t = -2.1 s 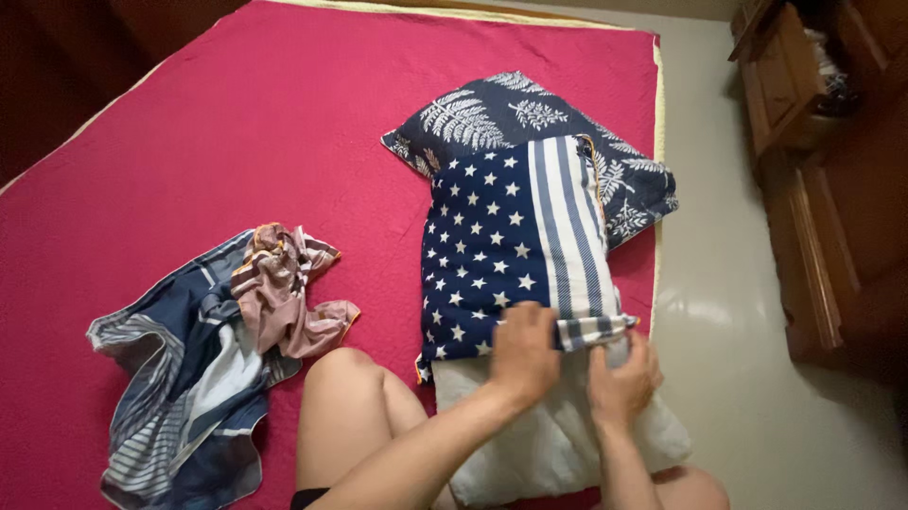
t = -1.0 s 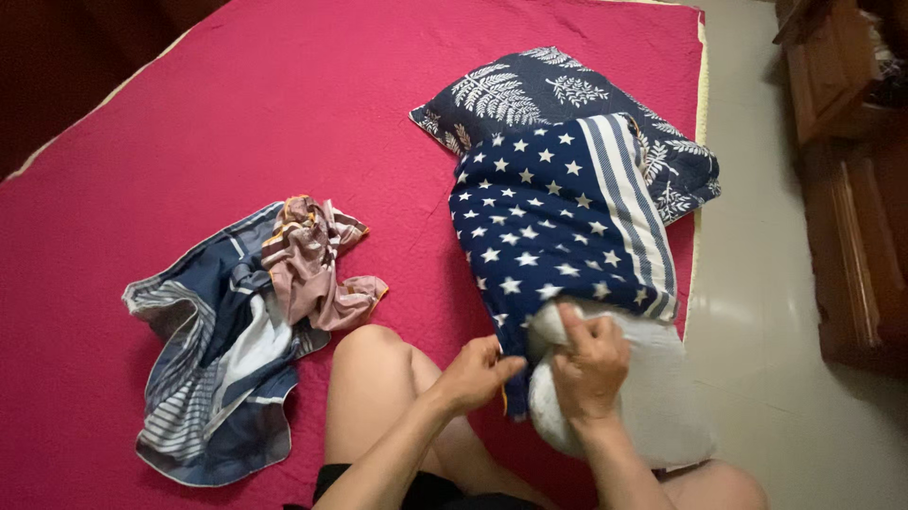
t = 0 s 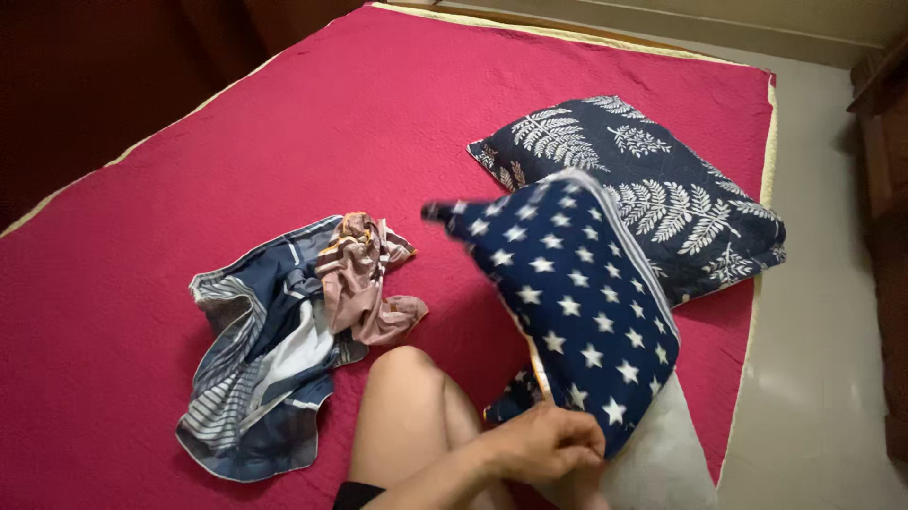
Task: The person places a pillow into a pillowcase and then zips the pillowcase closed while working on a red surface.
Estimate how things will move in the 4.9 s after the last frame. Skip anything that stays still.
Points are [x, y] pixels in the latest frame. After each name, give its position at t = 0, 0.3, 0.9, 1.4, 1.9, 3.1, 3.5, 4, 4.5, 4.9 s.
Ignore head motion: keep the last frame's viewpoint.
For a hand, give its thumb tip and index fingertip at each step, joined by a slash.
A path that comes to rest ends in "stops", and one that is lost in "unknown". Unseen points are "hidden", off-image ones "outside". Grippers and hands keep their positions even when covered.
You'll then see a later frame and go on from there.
navy stars-and-stripes pillowcase: [582, 305] [557, 260] [545, 276] [532, 252] [555, 274] [595, 240] [580, 236] [580, 260] [577, 256] [581, 263]
white pillow: [655, 453] [616, 419] [580, 448] [557, 399] [555, 421] [632, 382] [632, 352] [640, 359] [618, 401] [626, 404]
left hand: [581, 448]/[587, 444] [509, 380]/[511, 373] [673, 389]/[673, 387] [625, 355]/[623, 331] [727, 405]/[721, 400] [558, 318]/[555, 324] [530, 344]/[502, 319] [503, 378]/[502, 385] [523, 368]/[512, 354] [559, 358]/[547, 340]
right hand: [579, 407]/[591, 388] [544, 370]/[547, 370] [649, 410]/[676, 398] [579, 384]/[591, 379] [621, 363]/[617, 368] [594, 401]/[584, 387] [617, 349]/[608, 337] [599, 361]/[622, 355] [571, 402]/[571, 393] [547, 408]/[554, 393]

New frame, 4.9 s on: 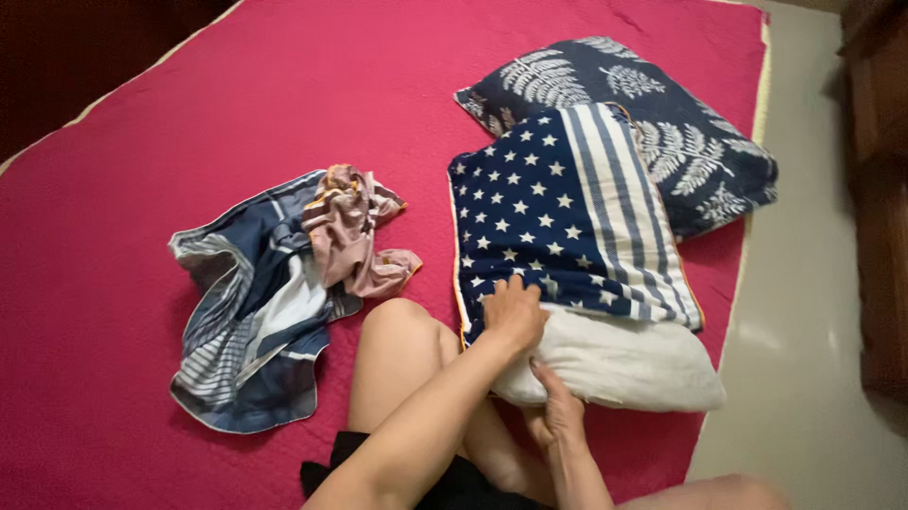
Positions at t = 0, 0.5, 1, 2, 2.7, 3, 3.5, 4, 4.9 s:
navy stars-and-stripes pillowcase: [567, 220] [574, 227] [570, 238] [554, 233] [587, 242] [583, 244] [570, 238] [560, 246] [582, 237]
white pillow: [613, 357] [630, 356] [649, 370] [611, 310] [667, 382] [676, 381] [685, 360] [546, 368] [630, 347]
left hand: [547, 316]/[534, 299] [517, 330]/[518, 318] [589, 365]/[592, 347] [666, 346]/[674, 330] [662, 346]/[665, 319] [666, 361]/[669, 351] [664, 362]/[673, 356] [662, 389]/[665, 374] [576, 331]/[580, 322]
right hand: [536, 366]/[543, 350] [548, 333]/[557, 325] [581, 377]/[570, 363] [598, 372]/[611, 353] [635, 374]/[630, 362] [642, 369]/[624, 349] [639, 390]/[643, 378] [635, 422]/[630, 414] [556, 402]/[551, 391]

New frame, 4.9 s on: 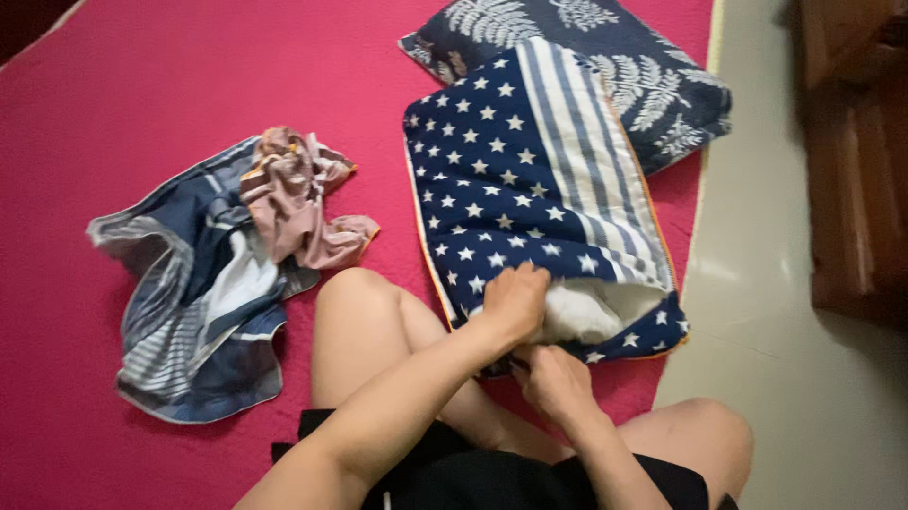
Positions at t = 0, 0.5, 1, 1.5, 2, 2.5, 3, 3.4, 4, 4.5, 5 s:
navy stars-and-stripes pillowcase: [536, 198] [539, 204] [535, 206] [538, 206] [542, 210] [536, 210] [531, 215] [525, 213] [526, 205] [544, 207] [537, 211]
white pillow: [589, 309] [552, 313] [545, 314] [520, 305] [520, 305] [520, 305] [520, 305] [520, 305] [520, 305] [520, 305] hidden
left hand: [536, 297]/[539, 288] [502, 320]/[503, 338] [499, 329]/[494, 327] [488, 370]/[498, 361] [488, 345]/[473, 327] [483, 337]/[478, 328] [474, 335]/[472, 321] [485, 328]/[488, 320] [512, 343]/[510, 326] [543, 347]/[535, 317] [578, 336]/[579, 328]
right hand: [519, 371]/[515, 360] [524, 351]/[527, 340] [504, 337]/[512, 327] [510, 348]/[503, 333] [519, 335]/[512, 334] [499, 327]/[491, 317] [483, 327]/[488, 329] [521, 320]/[528, 319] [536, 328]/[539, 325] [619, 324]/[628, 326] [651, 325]/[658, 331]

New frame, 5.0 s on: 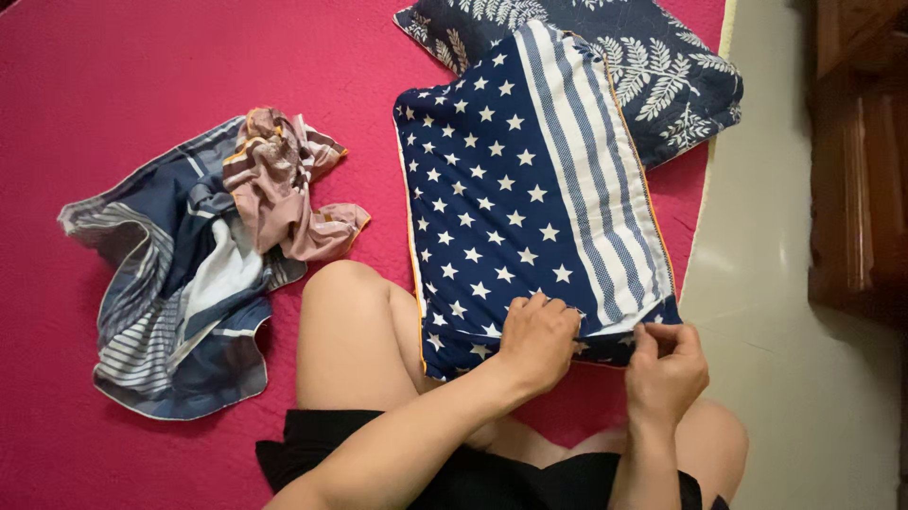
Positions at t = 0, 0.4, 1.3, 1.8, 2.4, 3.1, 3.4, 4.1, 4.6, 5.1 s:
navy stars-and-stripes pillowcase: [532, 205] [532, 213] [463, 165] [475, 216] [359, 41] [275, 86] stops
navy fern-print pillowcase: [603, 57] [603, 57] [603, 57] [603, 57] [603, 57] [603, 57] [498, 45] outside [546, 128] [572, 151]
purple checked pillow: hidden hidden hidden hidden hidden hidden hidden hidden [477, 194] [520, 253]
left hand: [570, 336]/[572, 328] [568, 351]/[562, 344] [390, 234]/[480, 228] [436, 256]/[415, 210] [324, 117]/[313, 70] [396, 176]/[384, 156] [458, 207]/[456, 194] [519, 189]/[499, 154] [546, 245]/[575, 187] [552, 334]/[570, 285]
right hand: [646, 326]/[652, 332] [633, 336]/[702, 342] [501, 329]/[473, 274] [575, 295]/[595, 273] [402, 162]/[439, 133] [398, 166]/[408, 150] [487, 199]/[510, 160] [473, 101]/[457, 79] [670, 264]/[666, 249] [611, 319]/[628, 293]

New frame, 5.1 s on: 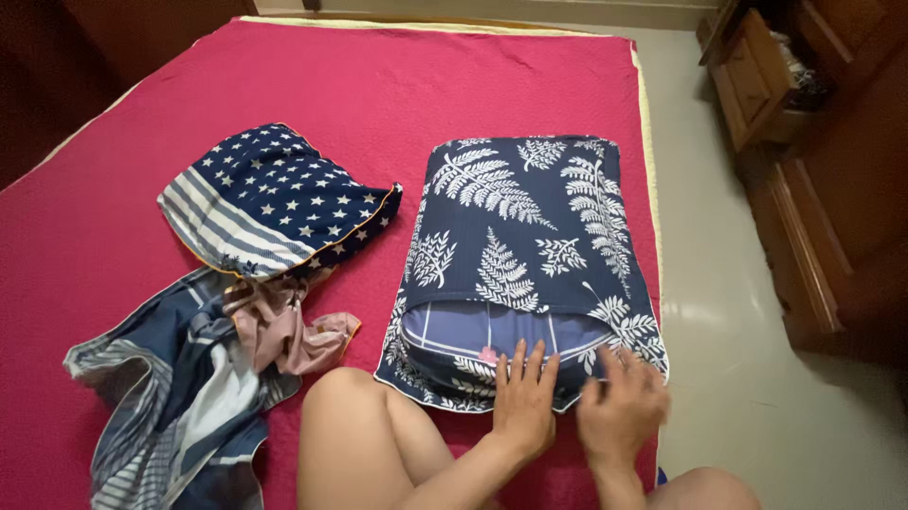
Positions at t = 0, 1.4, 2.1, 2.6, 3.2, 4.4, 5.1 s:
purple checked pillow: [504, 330] [488, 333] [499, 347] [499, 346] [494, 343] [471, 367] [478, 372]
left hand: [545, 402]/[552, 353] [450, 401]/[444, 384] [515, 387]/[519, 385] [514, 362]/[519, 362] [564, 361]/[562, 366] [541, 405]/[542, 410] [563, 423]/[565, 429]
right hand: [595, 380]/[605, 354] [489, 349]/[479, 329] [520, 383]/[518, 363] [598, 410]/[618, 364] [572, 391]/[613, 353] [595, 380]/[600, 375] [597, 354]/[613, 354]

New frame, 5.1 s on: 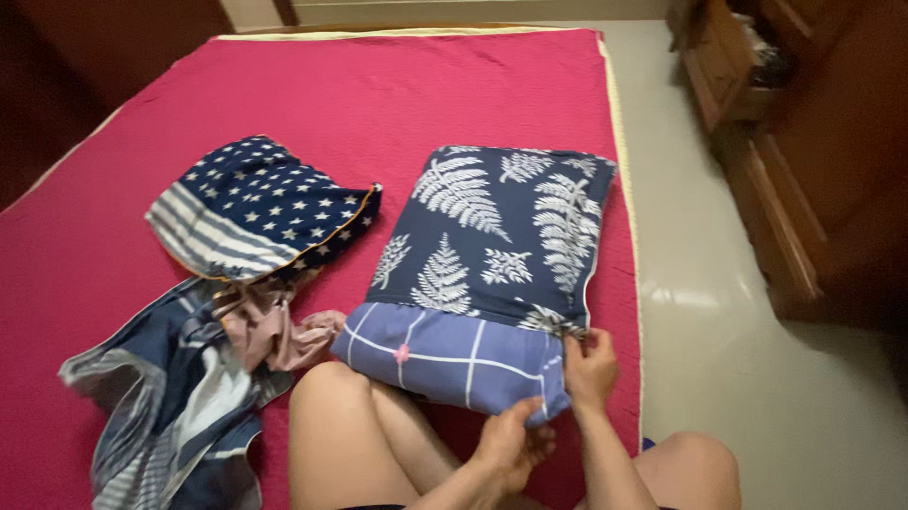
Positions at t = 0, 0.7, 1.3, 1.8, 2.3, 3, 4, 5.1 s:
navy fern-print pillowcase: [490, 244] [484, 245] [481, 241] [480, 244] [504, 244] [505, 257] [505, 243] [528, 236]
purple checked pillow: [454, 358] [441, 360] [483, 365] [507, 365] [564, 359] [565, 383] [526, 385] [568, 360]
left hand: [536, 400]/[540, 407] [533, 432]/[511, 420] [467, 379]/[448, 329] [406, 342]/[374, 325] [457, 344]/[446, 340] [422, 329]/[418, 336] [572, 336]/[567, 324] [607, 265]/[605, 264]
right hand: [569, 333]/[584, 333] [560, 347]/[566, 329] [554, 362]/[558, 321] [494, 374]/[474, 347] [451, 393]/[467, 326] [468, 441]/[451, 397] [594, 338]/[646, 341] [612, 352]/[663, 335]

